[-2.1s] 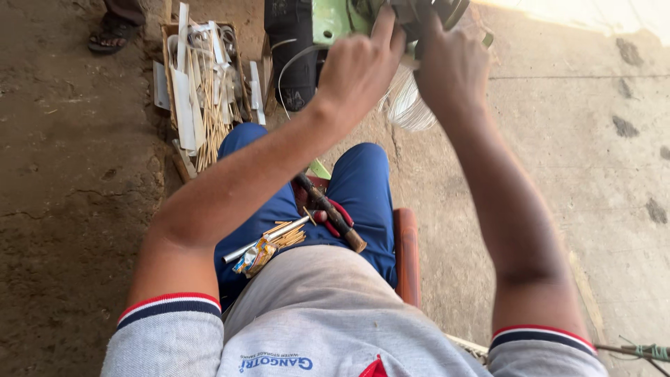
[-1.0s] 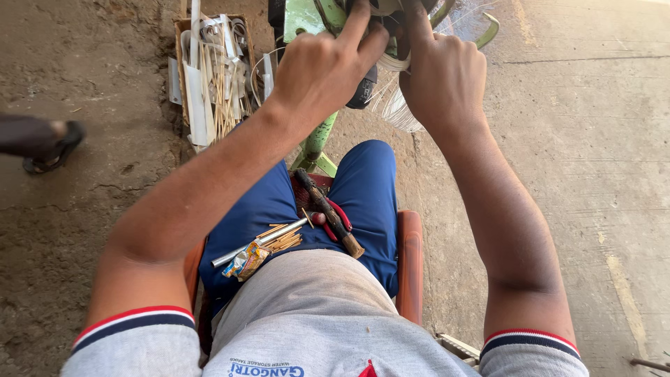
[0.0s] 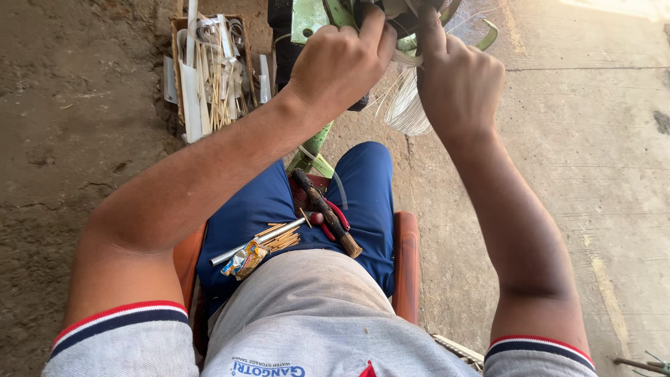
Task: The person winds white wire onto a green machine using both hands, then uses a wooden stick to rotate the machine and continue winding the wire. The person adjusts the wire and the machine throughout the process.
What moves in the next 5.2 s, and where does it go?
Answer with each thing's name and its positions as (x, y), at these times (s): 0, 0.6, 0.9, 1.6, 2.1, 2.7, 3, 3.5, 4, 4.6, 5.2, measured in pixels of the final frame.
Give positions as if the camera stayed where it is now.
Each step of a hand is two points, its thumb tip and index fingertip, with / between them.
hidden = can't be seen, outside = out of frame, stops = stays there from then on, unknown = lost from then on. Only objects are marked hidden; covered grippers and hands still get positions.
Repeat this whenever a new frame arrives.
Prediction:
motor stator with white windings: (400, 15) (403, 3) (405, 4) (406, 0) (390, 6) (392, 6) (393, 5) (398, 5) (394, 3) outside outside
left hand: (370, 42)/(377, 17) (367, 34)/(375, 10) (362, 42)/(376, 8) (360, 34)/(372, 12) (348, 22)/(360, 11) (349, 41)/(364, 14) (363, 44)/(366, 31) (357, 39)/(363, 29) (361, 31)/(364, 11) (354, 25)/(364, 6) (368, 33)/(373, 6)
right hand: (425, 36)/outside (425, 33)/outside (421, 47)/outside (426, 31)/(430, 7) (412, 34)/outside (406, 47)/(393, 18) (385, 56)/(392, 40) (387, 51)/(398, 49) (411, 28)/(404, 8) (410, 19)/(403, 6) (404, 30)/(406, 19)

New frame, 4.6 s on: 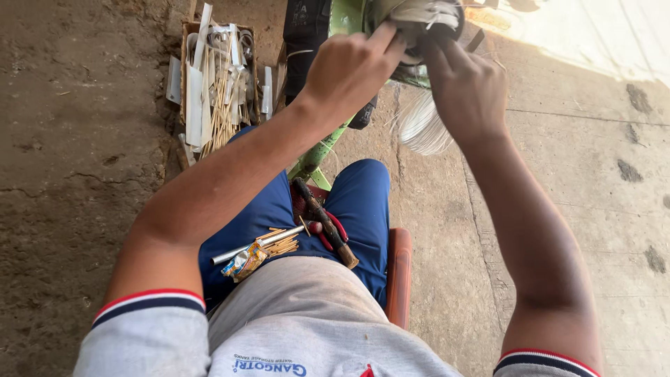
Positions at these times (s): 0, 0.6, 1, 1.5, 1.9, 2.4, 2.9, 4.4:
motor stator with white windings: (419, 25) (424, 23) (425, 31) (420, 22) (413, 29) (413, 26) (422, 27) (396, 41)
green swivelling machine cradle: (368, 29) (368, 29) (368, 29) (368, 29) (368, 29) (368, 29) (368, 29) (418, 74)
left hand: (379, 50)/(391, 35) (391, 59)/(399, 36) (379, 56)/(402, 33) (375, 62)/(398, 37) (373, 57)/(388, 43) (381, 50)/(388, 31) (387, 30)/(389, 28) (356, 49)/(358, 43)
right hand: (433, 51)/(428, 39) (427, 60)/(431, 51) (436, 67)/(435, 63) (434, 57)/(435, 56) (432, 62)/(428, 48) (426, 68)/(423, 52) (436, 52)/(432, 45) (404, 175)/(414, 168)

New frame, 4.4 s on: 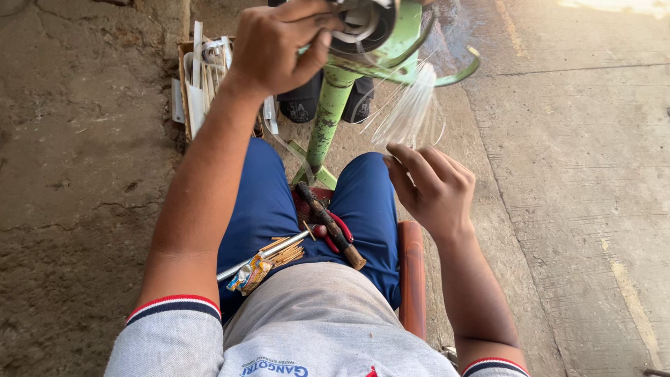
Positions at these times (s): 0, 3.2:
motor stator with white windings: (361, 21) (381, 17)
green swivelling machine cradle: (389, 50) (353, 35)
coil of white wire: (410, 110) (285, 32)
left hand: (320, 37)/(325, 31) (357, 37)/(369, 18)
right hand: (386, 156)/(393, 147) (380, 62)/(403, 21)

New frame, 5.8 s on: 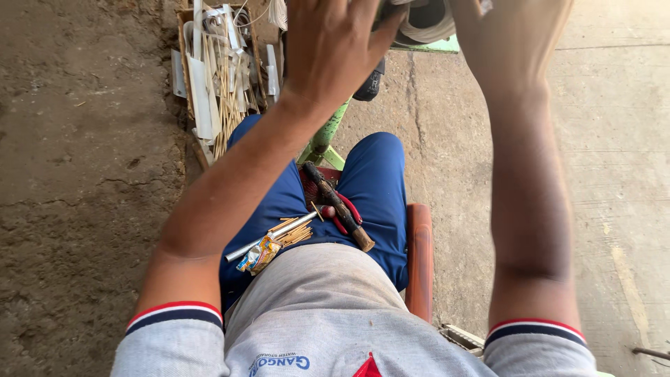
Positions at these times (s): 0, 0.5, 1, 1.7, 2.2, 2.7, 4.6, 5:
long wooden stick: hidden (191, 162) (191, 162) (191, 162) (139, 227) (111, 225) (630, 108) (636, 113)
motor stator with white windings: hidden hidden hidden hidden hidden hidden (497, 5) outside

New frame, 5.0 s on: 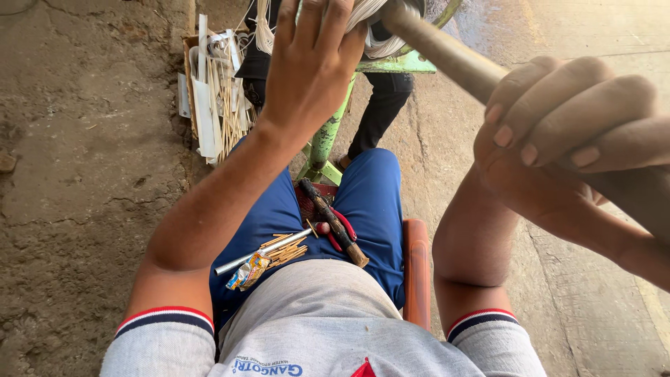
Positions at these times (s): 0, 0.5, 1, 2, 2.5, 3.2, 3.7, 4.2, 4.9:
long wooden stick: (534, 110) (522, 99) (520, 79) (515, 82) (535, 40) (531, 104) (519, 72) (532, 67) (542, 52)
motor stator with white windings: (385, 21) (377, 15) (374, 16) (370, 20) (382, 18) (379, 22) (372, 22) (377, 22) (379, 15)
left hand: (349, 42)/(354, 16) (356, 42)/(356, 29) (357, 43)/(353, 32) (355, 41)/(359, 23) (365, 43)/(361, 34) (364, 44)/(360, 37) (359, 48)/(362, 38) (363, 47)/(364, 38) (365, 46)/(364, 43)
right hand: outside/(582, 163) (594, 223)/(523, 77) (579, 183)/(508, 49) (546, 140)/(459, 25) (571, 98)/outside (587, 200)/(519, 68) (570, 163)/(459, 51) (616, 167)/(517, 39) (604, 131)/(492, 50)

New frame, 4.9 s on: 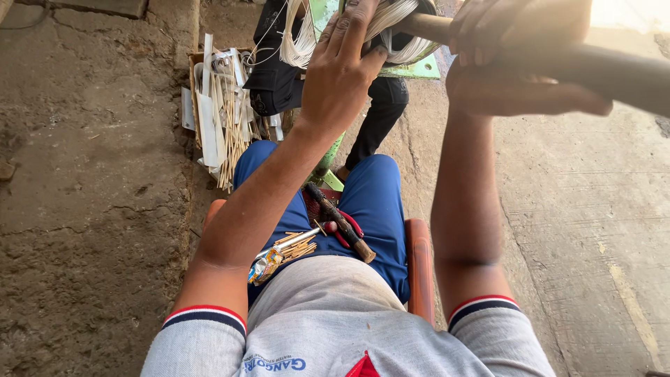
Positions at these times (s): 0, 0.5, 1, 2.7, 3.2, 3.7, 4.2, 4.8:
long wooden stick: (544, 60) (549, 15) (545, 25) (531, 16) (541, 103) (535, 44) (542, 78) (531, 9)
right hand: (603, 126)/(504, 55) (590, 54)/outside (635, 98)/(615, 0) (587, 90)/(520, 10) (601, 175)/(522, 84) (556, 79)/(488, 13) (601, 110)/(540, 30) (567, 48)/outside

